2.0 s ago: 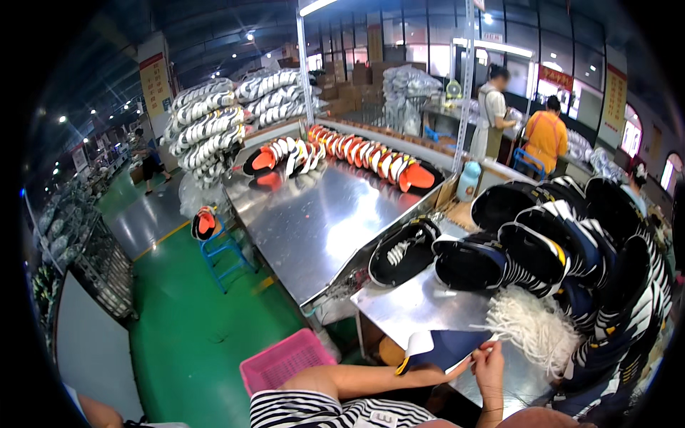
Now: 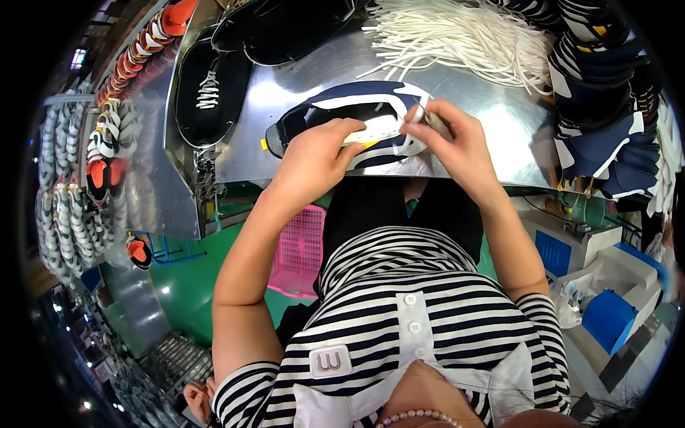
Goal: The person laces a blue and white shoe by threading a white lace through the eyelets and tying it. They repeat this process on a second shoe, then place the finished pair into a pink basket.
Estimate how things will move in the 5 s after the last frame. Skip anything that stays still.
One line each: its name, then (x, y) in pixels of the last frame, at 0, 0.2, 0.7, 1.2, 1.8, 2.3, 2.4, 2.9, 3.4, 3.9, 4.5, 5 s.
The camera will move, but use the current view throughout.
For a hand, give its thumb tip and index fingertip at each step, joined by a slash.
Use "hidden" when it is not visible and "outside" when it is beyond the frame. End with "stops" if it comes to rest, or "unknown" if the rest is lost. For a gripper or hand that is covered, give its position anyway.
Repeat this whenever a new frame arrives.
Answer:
navy and white shoe upper: (359, 120) (356, 112) (370, 117) (350, 115) (353, 128) (355, 115) (355, 119) (362, 123) (359, 124) (372, 125) (356, 119) (353, 126)
white shoelace: (416, 116) (403, 109) (392, 110) (386, 107) (391, 106) (400, 169) (393, 161) (393, 155) (378, 143) (340, 123) (401, 146) (393, 158)
small lacing hook tool: (432, 120) (428, 100) (424, 143) (404, 132) (437, 123) (467, 116) (465, 113) (448, 115) (449, 119) (460, 121) (420, 122) (403, 138)
left hand: (361, 144)/(359, 127) (389, 134)/(379, 124) (391, 121)/(376, 122) (387, 135)/(385, 120) (392, 147)/(396, 138) (376, 163)/(378, 143) (367, 147)/(371, 141) (366, 127)/(366, 127) (327, 119)/(324, 118) (248, 144)/(244, 142) (351, 130)/(343, 110) (373, 126)/(372, 131)
right hand: (413, 128)/(413, 122) (402, 102)/(401, 96) (417, 142)/(420, 139) (405, 133)/(411, 126) (408, 126)/(410, 114) (439, 126)/(455, 106) (429, 121)/(447, 99) (421, 113)/(433, 105) (420, 129)/(431, 113) (444, 128)/(458, 109) (392, 124)/(391, 122) (385, 141)/(395, 113)

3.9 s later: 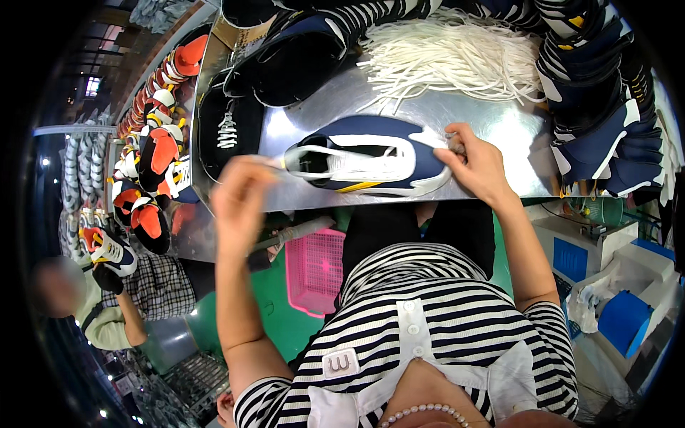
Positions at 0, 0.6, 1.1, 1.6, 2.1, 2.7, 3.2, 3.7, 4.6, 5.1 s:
navy and white shoe upper: (372, 156) (354, 155) (354, 160) (353, 165) (351, 164) (363, 157) (356, 158) (369, 158) (366, 155) (365, 169)
white shoelace: (340, 160) (398, 175) (394, 185) (391, 191) (386, 198) (395, 190) (373, 160) (389, 162) (395, 154) (391, 168)
small lacing hook tool: (454, 142) (413, 150) (401, 166) (411, 173) hidden hidden hidden (407, 185) (380, 174) (408, 125)
left hand: (262, 185)/(259, 183) (350, 166)/(340, 149) (371, 159)/(371, 163) (374, 171)/(369, 169) (377, 176)/(379, 174) (382, 172)/(378, 159) (338, 190)/(332, 181) (375, 181)/(359, 171) (378, 192)/(369, 185) (381, 202)/(359, 166)
right hand: (438, 152)/(452, 131) (387, 156)/(387, 153) (384, 171)/(391, 143) (397, 175)/(402, 169) (385, 168)/(391, 149) (390, 140)/(392, 126) (396, 109)/(400, 97) (400, 189)/(403, 168) (388, 176)/(383, 167) (388, 134)/(382, 122)

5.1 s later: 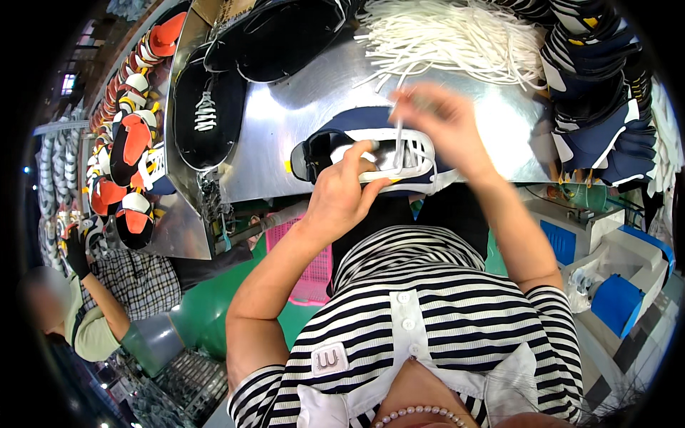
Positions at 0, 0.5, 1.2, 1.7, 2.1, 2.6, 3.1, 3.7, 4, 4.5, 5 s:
navy and white shoe upper: (369, 148) (361, 148) (367, 140) (387, 140) (386, 144) (398, 133) (391, 130) (430, 125) (423, 126) (438, 119) (408, 108)
white shoelace: (402, 148) (397, 158) (396, 157) (433, 145) (437, 138) (422, 144) (397, 129) (439, 143) (442, 144) (467, 151) (445, 124)
small lacing hook tool: (423, 103) (408, 127) hidden hidden (470, 146) (446, 149) (421, 153) (459, 178) (438, 188) hidden hidden
left hand: (385, 184)/(364, 144) (373, 148)/(350, 128) (376, 153)/(360, 126) (402, 137)/(377, 108) (402, 142)/(385, 112) (381, 117)/(365, 90) (384, 152)/(376, 143) (423, 161)/(418, 152) (418, 163)/(414, 149) (429, 161)/(437, 145) (423, 147)/(422, 130)
right hand: (402, 111)/(394, 98) (397, 137)/(397, 125) (402, 151)/(410, 133) (450, 147)/(456, 138) (454, 147)/(459, 141) (441, 238)/(425, 224) (415, 156)/(415, 153) (441, 178)/(437, 182) (454, 179)/(438, 184) (482, 176)/(451, 181) (444, 223)/(447, 227)

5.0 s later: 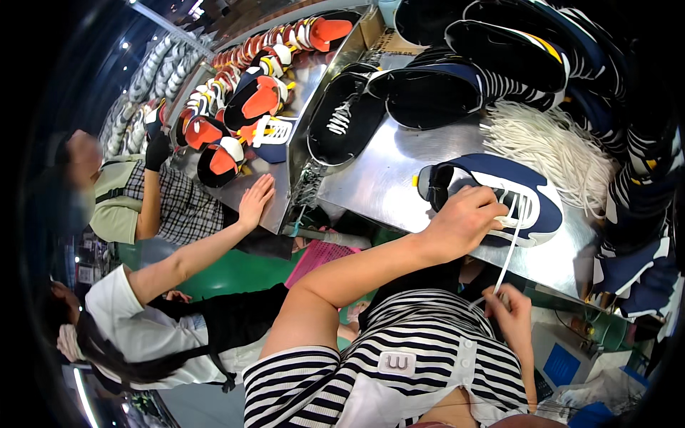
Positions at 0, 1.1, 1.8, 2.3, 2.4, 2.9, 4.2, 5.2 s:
navy and white shoe upper: (498, 197) (485, 206) (481, 208) (483, 211) (484, 210) (482, 213) (467, 220) (469, 216)
white shoelace: (517, 219) (501, 216) (500, 216) (501, 216) (502, 216) (493, 237) (485, 231) (470, 234)
small lacing hook tool: hidden (518, 240) (506, 246) (511, 253) (511, 253) (528, 268) (511, 219) hidden
left hand: (497, 230)/(501, 216) (487, 236)/(483, 220) (488, 233)/(482, 220) (493, 235)/(483, 221) (492, 236)/(484, 223) (481, 247)/(480, 240) (477, 224)/(462, 189) (469, 225)/(470, 208)
right hand: (487, 297)/(488, 301) (506, 228)/(507, 224) (502, 236)/(508, 228) (506, 250)/(508, 251) (505, 249)/(508, 250) (518, 262)/(525, 256) (493, 218)/(493, 214) (482, 231)/(488, 224)

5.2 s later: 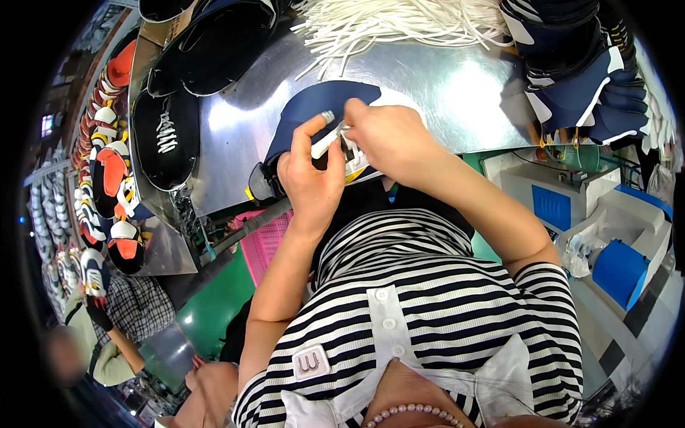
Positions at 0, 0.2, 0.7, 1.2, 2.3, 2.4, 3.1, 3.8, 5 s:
navy and white shoe upper: (332, 131) (330, 134) (337, 130) (337, 127) (344, 128) (344, 128) (338, 124) (343, 120) (353, 127)
white shoelace: (347, 148) (345, 148) (348, 150) (360, 132) (367, 130) (368, 131) (367, 118) (361, 116) (401, 102)
small lacing hook tool: hidden hidden hidden (388, 99) (435, 154) (432, 152) (387, 137) hidden hidden
left hand: (338, 140)/(325, 121) (332, 141)/(319, 121) (332, 137)/(320, 116) (345, 132)/(318, 101) (336, 167)/(302, 128) (338, 167)/(309, 133) (354, 146)/(334, 137) (355, 156)/(352, 141) (337, 162)/(309, 143)
right hand: (359, 136)/(362, 123) (347, 132)/(351, 114) (359, 131)/(366, 117) (381, 105)/(380, 95) (410, 163)/(402, 154) (404, 162)/(398, 156) (365, 145)/(367, 130) (365, 147)/(372, 150) (412, 75)/(411, 69)

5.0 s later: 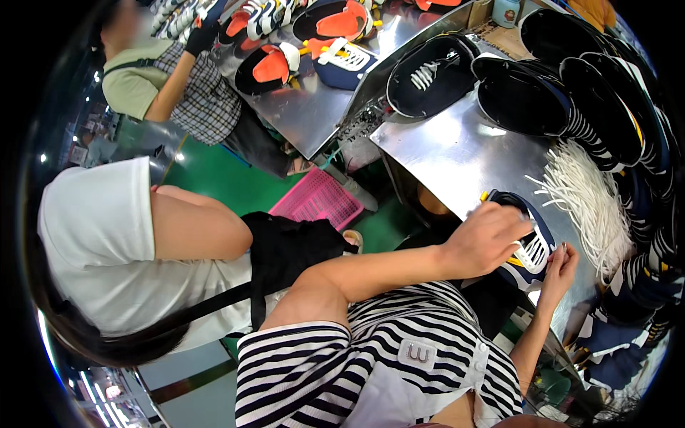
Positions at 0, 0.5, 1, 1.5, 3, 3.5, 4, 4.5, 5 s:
navy and white shoe upper: (522, 238) (534, 220) (534, 220) (534, 220) (534, 220) (534, 220) (534, 220) (534, 220) hidden
white shoelace: (533, 250) (568, 240) hidden hidden hidden hidden hidden hidden hidden
pink plastic basket: (317, 203) (317, 203) (317, 203) (317, 203) (306, 200) (304, 178) (283, 195) (255, 192) hidden
left hand: (510, 246)/(520, 222) (490, 224)/(489, 193) (374, 217)/(369, 215) (372, 220)/(367, 226) (358, 208)/(359, 209) (322, 217)/(327, 211) (321, 247)/(331, 235) (348, 271)/(348, 250) (434, 177)/(440, 162)
right hand: (560, 248)/(561, 245) (593, 259)/(599, 254) (528, 163)/(524, 144) (316, 158)/(302, 136) (331, 174)/(323, 139) (315, 168)/(303, 140) (313, 164)/(302, 136) (400, 123)/(379, 116) unknown

